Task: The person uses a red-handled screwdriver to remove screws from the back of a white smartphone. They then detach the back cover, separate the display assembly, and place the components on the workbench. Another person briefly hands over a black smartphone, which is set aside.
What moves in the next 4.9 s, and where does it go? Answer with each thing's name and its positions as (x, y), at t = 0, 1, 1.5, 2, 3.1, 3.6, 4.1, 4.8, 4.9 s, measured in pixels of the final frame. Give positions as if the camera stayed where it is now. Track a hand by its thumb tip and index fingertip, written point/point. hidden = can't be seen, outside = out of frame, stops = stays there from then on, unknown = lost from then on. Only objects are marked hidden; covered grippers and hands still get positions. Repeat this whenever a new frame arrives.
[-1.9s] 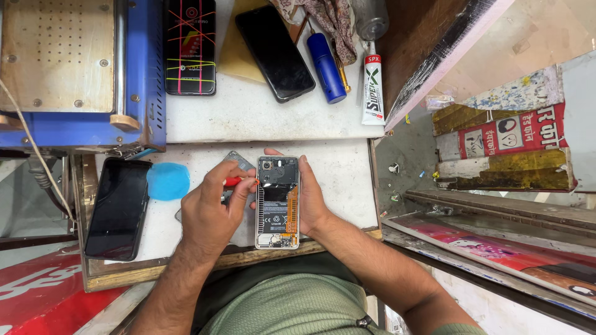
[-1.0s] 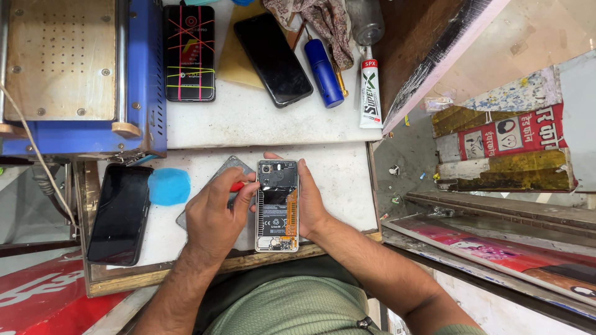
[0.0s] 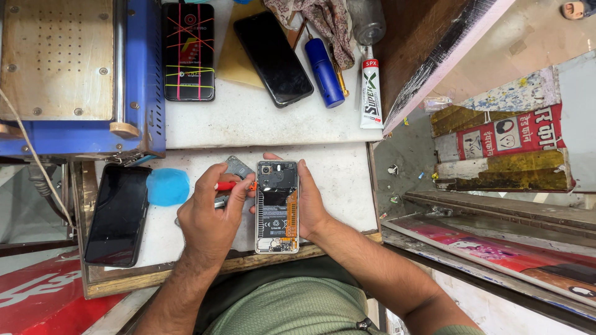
opened white smartphone: (277, 207) (277, 206) (278, 206) (278, 207) (278, 206) (280, 206) (288, 200) (287, 189) (282, 185)
red-handled screwdriver: (229, 186) (247, 188) (243, 184) (243, 187) (212, 187) (199, 182) (190, 198) (282, 235) (264, 228)
left hand: (247, 182)/(221, 166) (259, 186)/(249, 171) (256, 183)/(244, 169) (257, 188)/(243, 174) (223, 190)/(181, 153) (211, 183)/(206, 176) (196, 205)/(196, 196) (291, 234)/(277, 198) (272, 230)/(266, 196)
right hand: (304, 160)/(265, 156) (302, 163)/(265, 158) (303, 160)/(265, 157) (303, 160)/(264, 157) (302, 160)/(263, 157) (304, 159)/(266, 155) (316, 155)/(279, 149) (308, 150)/(288, 140) (309, 151)/(291, 137)

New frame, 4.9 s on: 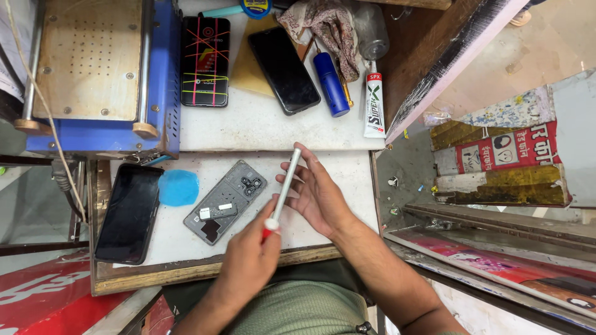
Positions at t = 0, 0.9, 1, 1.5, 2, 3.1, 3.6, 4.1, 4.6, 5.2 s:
opened white smartphone: (286, 190) (270, 201) (271, 201) (271, 198) (271, 197) (271, 197) (271, 197) (271, 196) (271, 196) (275, 194)
red-handled screwdriver: (267, 232) (232, 222) (233, 222) (234, 219) (233, 218) (233, 216) (233, 216) (233, 217) (234, 216) (240, 222)
left hand: (275, 234)/(271, 200) (242, 216)/(258, 203) (243, 216)/(259, 203) (243, 214)/(258, 200) (242, 212)/(257, 199) (243, 211)/(258, 198) (243, 211)/(259, 198) (243, 211)/(258, 197) (244, 210)/(255, 197) (252, 215)/(259, 198)
right hand: (314, 157)/(296, 145) (294, 197)/(293, 150) (295, 197)/(292, 150) (295, 194)/(292, 149) (295, 192)/(293, 148) (294, 192)/(292, 147) (294, 192)/(292, 148) (293, 192)/(293, 148) (295, 192)/(293, 148) (303, 168)/(294, 143)

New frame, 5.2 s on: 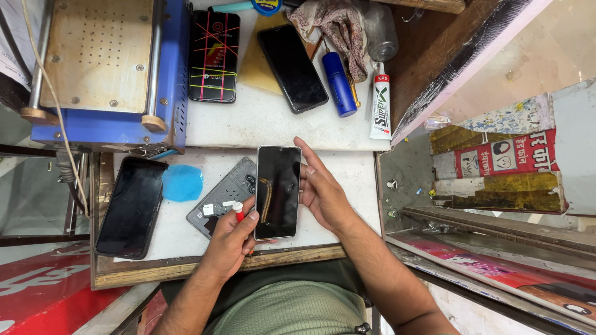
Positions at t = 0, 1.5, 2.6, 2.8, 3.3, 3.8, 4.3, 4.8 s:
opened white smartphone: (277, 193) (287, 198) (279, 203) stops
red-handled screwdriver: (241, 220) (243, 204) hidden hidden hidden hidden hidden (268, 179)
left hand: (254, 213)/(260, 196) (259, 199)/(243, 190) (279, 186)/(282, 168) (283, 181)/(275, 160) (282, 186)/(281, 164) (279, 183)/(279, 177) (284, 183)/(275, 162) (281, 181)/(273, 159)
right hand: (306, 167)/(298, 142) (313, 153)/(275, 144) (297, 162)/(266, 158) (295, 156)/(260, 168) (295, 161)/(265, 159) stops

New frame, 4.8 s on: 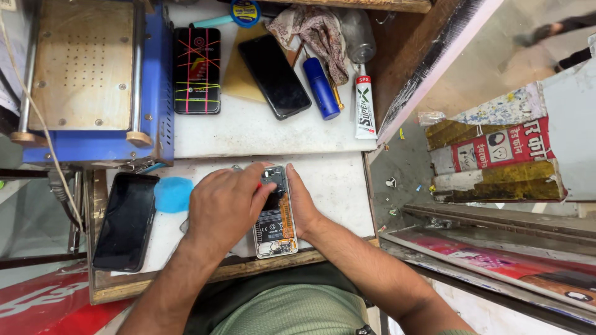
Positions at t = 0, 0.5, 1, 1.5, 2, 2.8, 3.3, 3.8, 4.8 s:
red-handled screwdriver: (259, 185) (215, 195) (244, 189) (264, 190) (202, 191) (264, 187) (262, 177) (265, 175) (271, 171)
left hand: (272, 187)/(262, 165) (229, 202)/(192, 166) (259, 193)/(240, 168) (263, 196)/(266, 172) (207, 197)/(202, 182) (274, 193)/(256, 166) (275, 179)/(257, 159) (288, 180)/(281, 164) (280, 175)/(269, 157)
right hand: (290, 164)/(260, 166) (291, 164)/(256, 167) (289, 164)/(255, 166) (291, 166)/(259, 168) (291, 163)/(254, 164) (291, 167)/(258, 173) (289, 168)/(257, 180) (289, 167)/(261, 165) (288, 162)/(252, 175)

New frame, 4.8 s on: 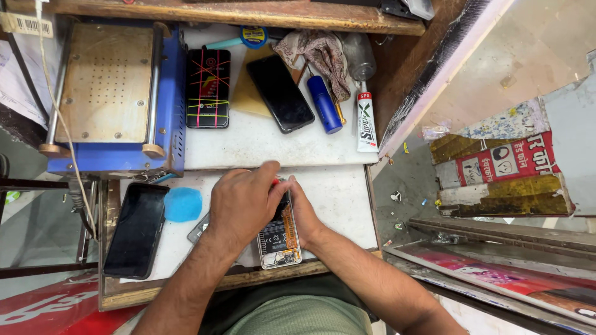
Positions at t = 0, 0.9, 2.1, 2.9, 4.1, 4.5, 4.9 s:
red-handled screwdriver: (276, 182) (278, 185) (199, 194) (229, 193) (243, 194) (236, 188) (238, 193)
left hand: (284, 186)/(274, 169) (286, 189)/(282, 169) (210, 197)/(206, 192) (242, 196)/(220, 173) (246, 203)/(250, 179) (247, 193)/(230, 169) (250, 193)/(235, 177)

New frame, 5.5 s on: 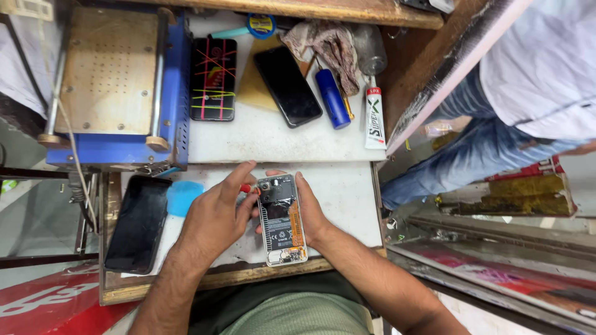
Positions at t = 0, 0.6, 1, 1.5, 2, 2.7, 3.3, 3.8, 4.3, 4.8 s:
red-handled screwdriver: (246, 188) (208, 184) (234, 186) (253, 182) (258, 184) (259, 185) (259, 183) (211, 190) (209, 195) (180, 202)
left hand: (255, 201)/(247, 164) (218, 186)/(215, 180) (249, 193)/(220, 166) (265, 187)/(245, 161) (271, 189)/(259, 169) (268, 190)/(262, 172) (269, 190)/(256, 165) (218, 196)/(180, 158) (218, 197)/(215, 191) (197, 198)/(172, 191)
right hand: (299, 172)/(266, 174) (300, 172)/(266, 174) (301, 173)/(265, 175) (298, 173)/(265, 176) (298, 174)/(264, 178) (296, 172)/(263, 176) (297, 173)/(264, 177) (298, 172)/(264, 175) (316, 170)/(283, 166) (311, 170)/(278, 167)

